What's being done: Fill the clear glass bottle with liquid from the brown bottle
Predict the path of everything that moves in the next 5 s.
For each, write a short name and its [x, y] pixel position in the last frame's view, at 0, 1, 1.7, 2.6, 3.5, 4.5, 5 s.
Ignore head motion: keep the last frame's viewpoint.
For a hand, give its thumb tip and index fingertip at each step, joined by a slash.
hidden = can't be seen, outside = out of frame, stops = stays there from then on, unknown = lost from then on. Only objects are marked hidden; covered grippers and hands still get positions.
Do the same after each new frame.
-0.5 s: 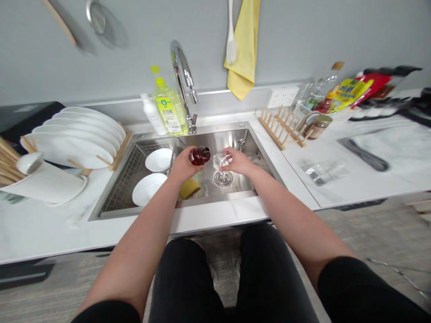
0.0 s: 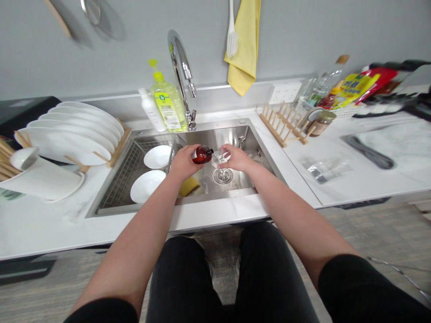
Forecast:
left hand: [202, 165]/[201, 147] [198, 162]/[202, 146] [198, 160]/[203, 145] [195, 158]/[203, 144] stops

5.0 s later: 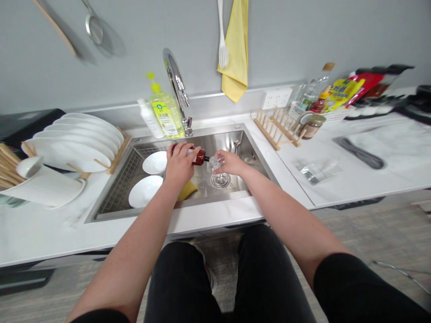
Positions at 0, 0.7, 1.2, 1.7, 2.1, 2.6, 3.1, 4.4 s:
brown bottle: [191, 155] [191, 154] [191, 154] [190, 152] [190, 151] [191, 149] [191, 146] [192, 141]
left hand: [191, 162]/[201, 149] [192, 161]/[202, 148] [191, 160]/[201, 148] [191, 159]/[201, 148] [192, 158]/[202, 147] [192, 158]/[203, 146] [192, 156]/[204, 143] [193, 150]/[208, 140]

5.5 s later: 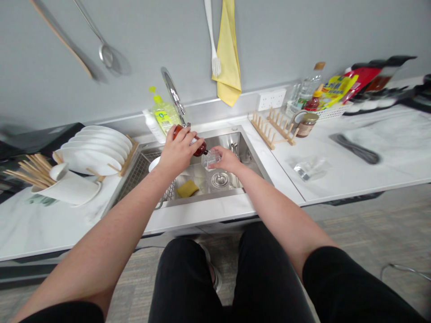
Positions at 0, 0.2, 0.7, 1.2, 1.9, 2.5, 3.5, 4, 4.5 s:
brown bottle: [189, 141] [190, 141] [189, 141] [184, 148] [185, 158] [182, 162] [172, 205] [188, 220] [210, 196]
clear glass bottle: [211, 160] [210, 160] [210, 160] [211, 159] [213, 159] [277, 172] [282, 178] stops
left hand: [191, 150]/[205, 141] [191, 149]/[204, 141] [190, 149]/[204, 141] [188, 157]/[198, 141] [192, 159]/[181, 152] [191, 169]/[177, 155] [184, 210]/[164, 191] [194, 242]/[176, 207] [91, 218]/[75, 216]
right hand: [207, 168]/[210, 153] [207, 168]/[210, 153] [207, 168]/[210, 153] [207, 168]/[210, 154] [208, 167]/[214, 152] [268, 175]/[286, 166] [250, 220]/[255, 205] [183, 238]/[190, 203] [198, 211]/[211, 183]

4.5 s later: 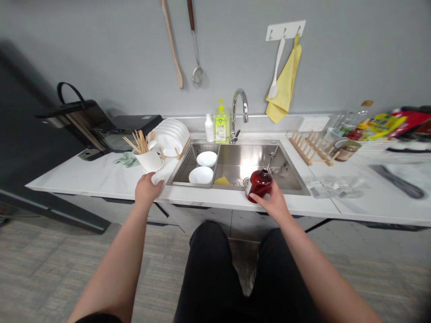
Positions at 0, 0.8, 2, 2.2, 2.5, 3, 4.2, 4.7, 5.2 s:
brown bottle: [259, 185] [172, 161] [161, 164] stops
clear glass bottle: [319, 189] [319, 189] [319, 189] [319, 189] [319, 189] [322, 189] [326, 190] stops
white pump head with tube: [158, 178] [148, 174] hidden hidden [282, 170] [332, 162] [343, 178] [334, 178] [330, 178]
left hand: [164, 181]/[156, 177] [147, 173]/[144, 175] unknown
right hand: [249, 193]/[260, 177] [165, 171]/[172, 156] [320, 199]/[331, 201] [324, 199]/[346, 196] [316, 191]/[337, 189] [319, 189]/[333, 190] [319, 189]/[338, 186] stops

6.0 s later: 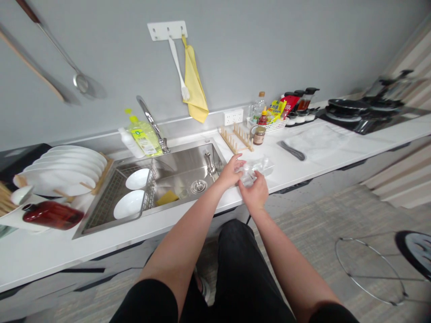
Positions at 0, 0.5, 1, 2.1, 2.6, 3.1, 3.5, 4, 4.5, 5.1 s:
brown bottle: [54, 215] [54, 215] [54, 215] [54, 215] [51, 214] [116, 190] [219, 186] [292, 157] [281, 156] [281, 156]
left hand: [247, 173]/[245, 157] [250, 174]/[248, 158] [249, 171]/[247, 159] [113, 200]/[105, 197] [73, 205]/[24, 226] [127, 192]/[103, 186] [227, 198]/[214, 174] [177, 191]/[173, 185] [178, 191]/[175, 186] [162, 189]/[160, 200]

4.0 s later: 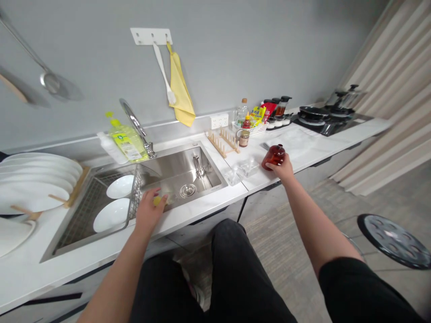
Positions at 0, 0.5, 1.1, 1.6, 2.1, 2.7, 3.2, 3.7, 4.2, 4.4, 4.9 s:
brown bottle: [273, 157] [264, 156] [264, 156] [264, 156] [265, 156] [275, 161] [211, 192] [206, 194] stops
left hand: [166, 196]/[161, 190] [167, 196]/[164, 190] [150, 194]/[148, 207] [152, 194]/[154, 203] stops
right hand: [265, 165]/[277, 155] [272, 164]/[280, 156] [194, 201]/[208, 201] [241, 186]/[245, 185] [261, 161]/[278, 151] [267, 166]/[284, 153] [205, 203]/[212, 179] [201, 207]/[205, 181] [228, 188]/[235, 180] [231, 184]/[241, 172] [229, 182]/[239, 172]

